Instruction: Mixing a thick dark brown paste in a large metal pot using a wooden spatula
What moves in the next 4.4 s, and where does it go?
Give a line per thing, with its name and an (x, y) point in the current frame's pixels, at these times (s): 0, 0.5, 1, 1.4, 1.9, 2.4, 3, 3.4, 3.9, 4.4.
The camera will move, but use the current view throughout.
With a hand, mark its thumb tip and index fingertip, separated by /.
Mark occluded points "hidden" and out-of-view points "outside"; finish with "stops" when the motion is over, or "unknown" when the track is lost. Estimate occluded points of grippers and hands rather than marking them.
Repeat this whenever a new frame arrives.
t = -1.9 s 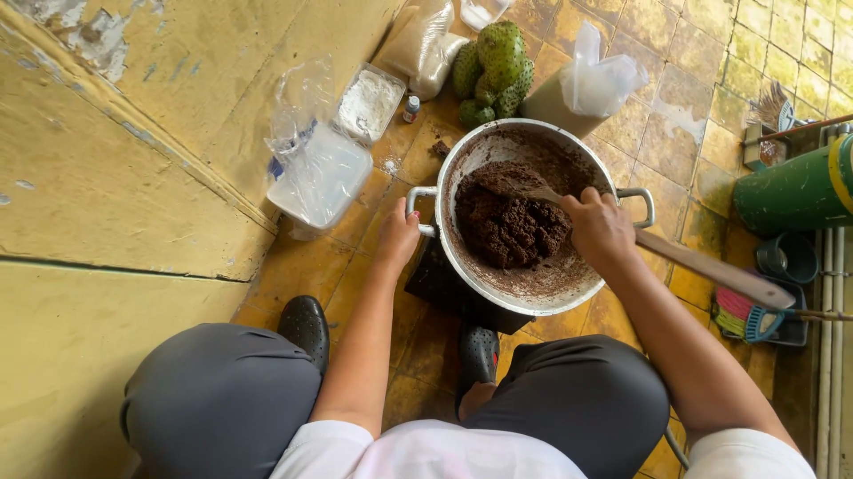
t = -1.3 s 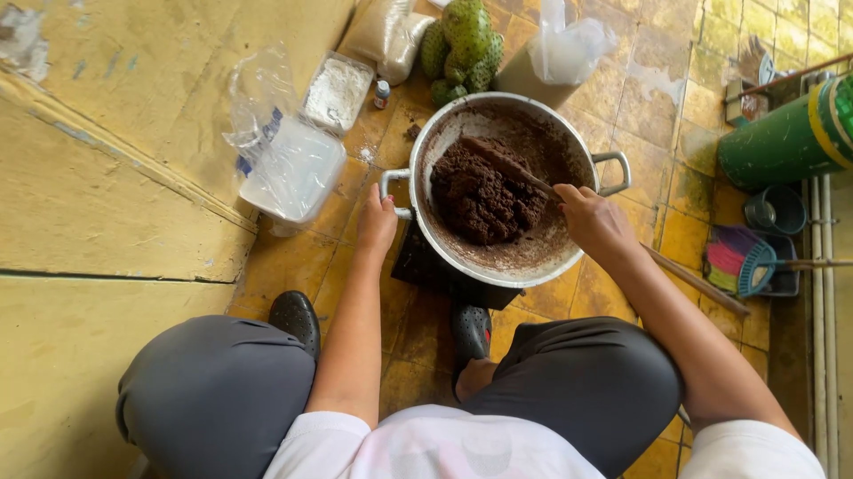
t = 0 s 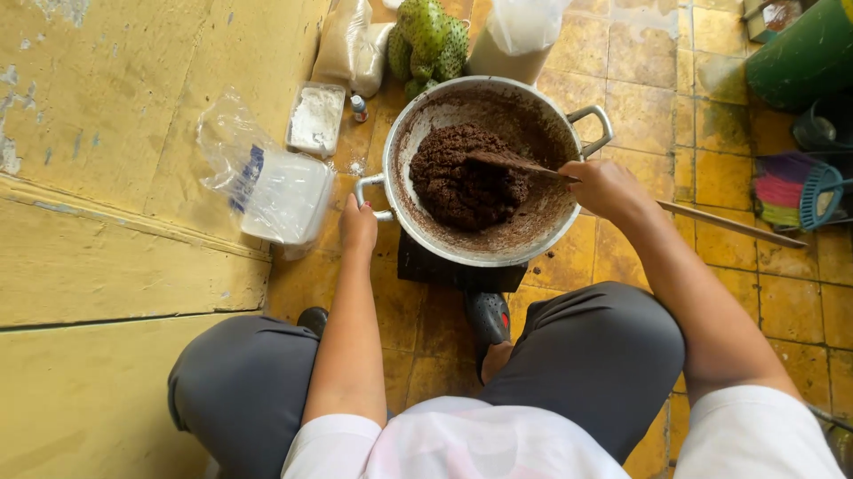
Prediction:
long wooden spatula: (620, 194) (621, 179) (584, 178) (654, 193) (646, 205) (637, 201) (599, 191) (570, 184) (583, 181) (577, 174)
right hand: (571, 186)/(558, 176) (578, 168)/(564, 160) (548, 166)/(539, 157) (598, 187)/(593, 180) (592, 209)/(585, 203) (590, 208)/(582, 198) (547, 193)/(536, 190) (519, 186)/(504, 179) (536, 172)/(526, 165) (538, 170)/(529, 160)

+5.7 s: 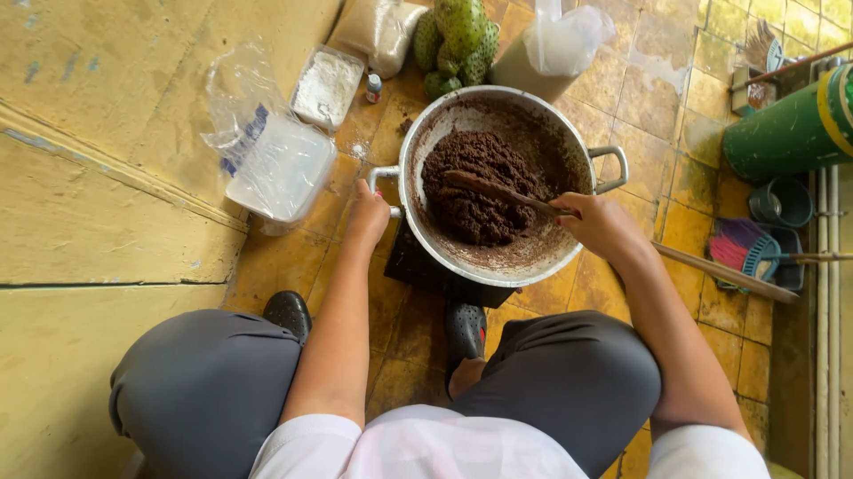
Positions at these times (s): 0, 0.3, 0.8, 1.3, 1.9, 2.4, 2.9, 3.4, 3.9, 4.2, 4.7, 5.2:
long wooden spatula: (606, 230) (591, 225) (596, 222) (618, 226) (620, 214) (594, 206) (582, 195) (562, 194) (560, 198) (562, 202) (574, 202) (567, 198)
right hand: (557, 222)/(551, 208) (543, 223)/(532, 212) (551, 213)/(541, 202) (579, 210)/(572, 196) (596, 193)/(586, 178) (566, 188)/(556, 171) (553, 184)/(539, 164) (541, 189)/(519, 167) (532, 191)/(519, 171) (528, 194)/(512, 178) (539, 198)/(519, 183) (555, 197)/(544, 176)

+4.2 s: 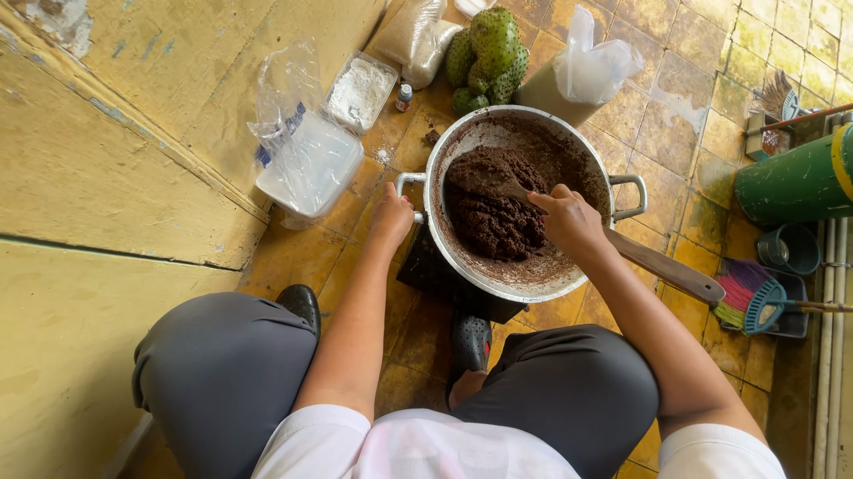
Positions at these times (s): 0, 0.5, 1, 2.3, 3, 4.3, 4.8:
long wooden spatula: (581, 226) (594, 227) (587, 223) (572, 237) (622, 240) (592, 240) (599, 232)
right hand: (548, 215)/(533, 198) (559, 221)/(541, 204) (575, 221)/(566, 200) (552, 227)/(546, 200) (608, 240)/(602, 218) (573, 244)/(562, 224) (589, 240)/(579, 213)

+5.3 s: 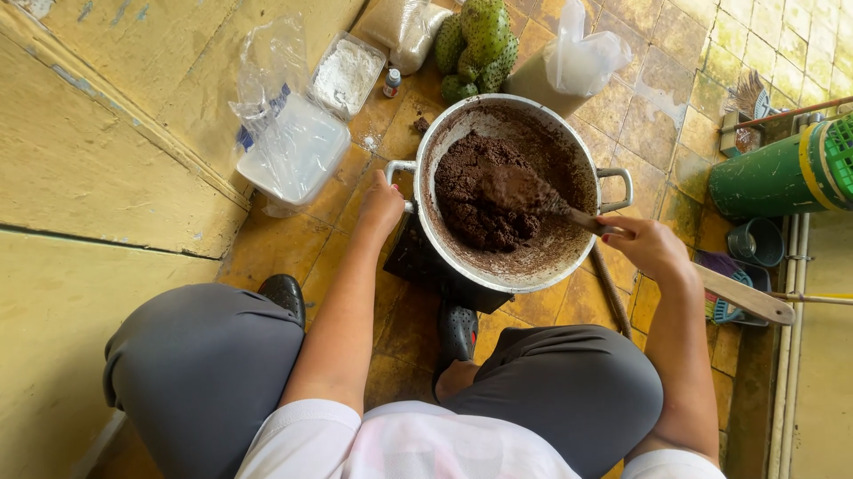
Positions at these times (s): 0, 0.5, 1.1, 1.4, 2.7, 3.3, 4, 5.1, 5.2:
long wooden spatula: (624, 239) (589, 231) (583, 225) (630, 234) (567, 219) (578, 253) (575, 258) (560, 229) (554, 240)
right hand: (609, 239)/(601, 220) (566, 233)/(560, 212) (564, 225)/(562, 208) (616, 238)/(614, 228) (555, 232)/(552, 198) (581, 270)/(568, 238) (574, 276)/(563, 246) (557, 244)/(550, 210) (554, 263)/(545, 228)

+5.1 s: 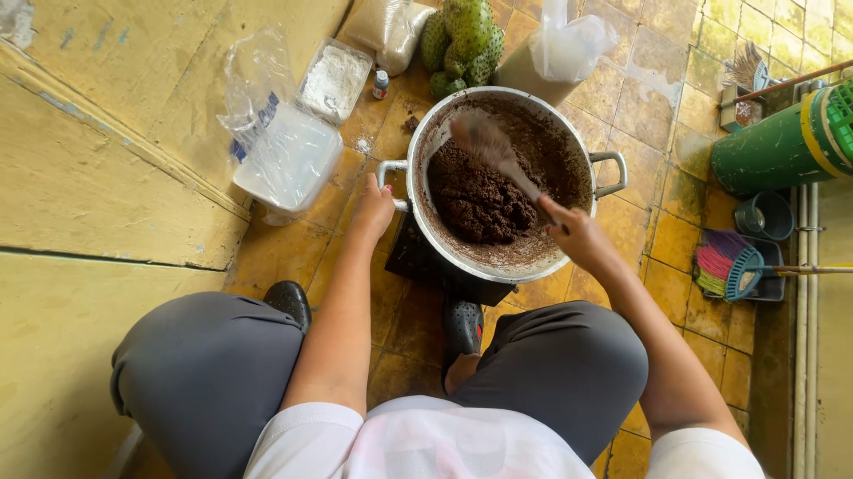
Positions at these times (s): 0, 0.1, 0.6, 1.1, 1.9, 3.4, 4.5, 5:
long wooden spatula: (554, 216) (550, 228) (554, 218) (583, 233) (607, 232) (645, 263) (574, 256) (570, 192)
right hand: (553, 231)/(543, 198) (552, 250)/(540, 216) (555, 237)/(543, 204) (591, 243)/(575, 227) (605, 242)/(607, 223) (623, 264)/(620, 264) (574, 254)/(571, 265) (522, 183)/(516, 169)

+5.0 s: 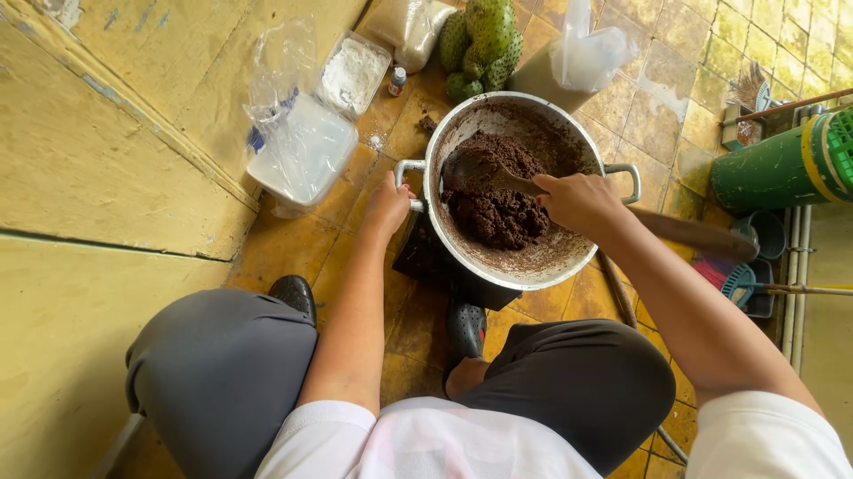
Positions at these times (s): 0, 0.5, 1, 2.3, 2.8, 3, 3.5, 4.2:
long wooden spatula: (589, 205) (601, 196) (592, 208) (590, 204) (594, 204) (588, 202) (596, 206) (613, 211)
right hand: (543, 193)/(535, 177) (553, 176)/(553, 159) (553, 184)/(551, 174) (557, 181)/(556, 173) (555, 186)/(551, 177) (548, 182)/(544, 172) (554, 191)/(546, 179) (562, 205)/(555, 190)

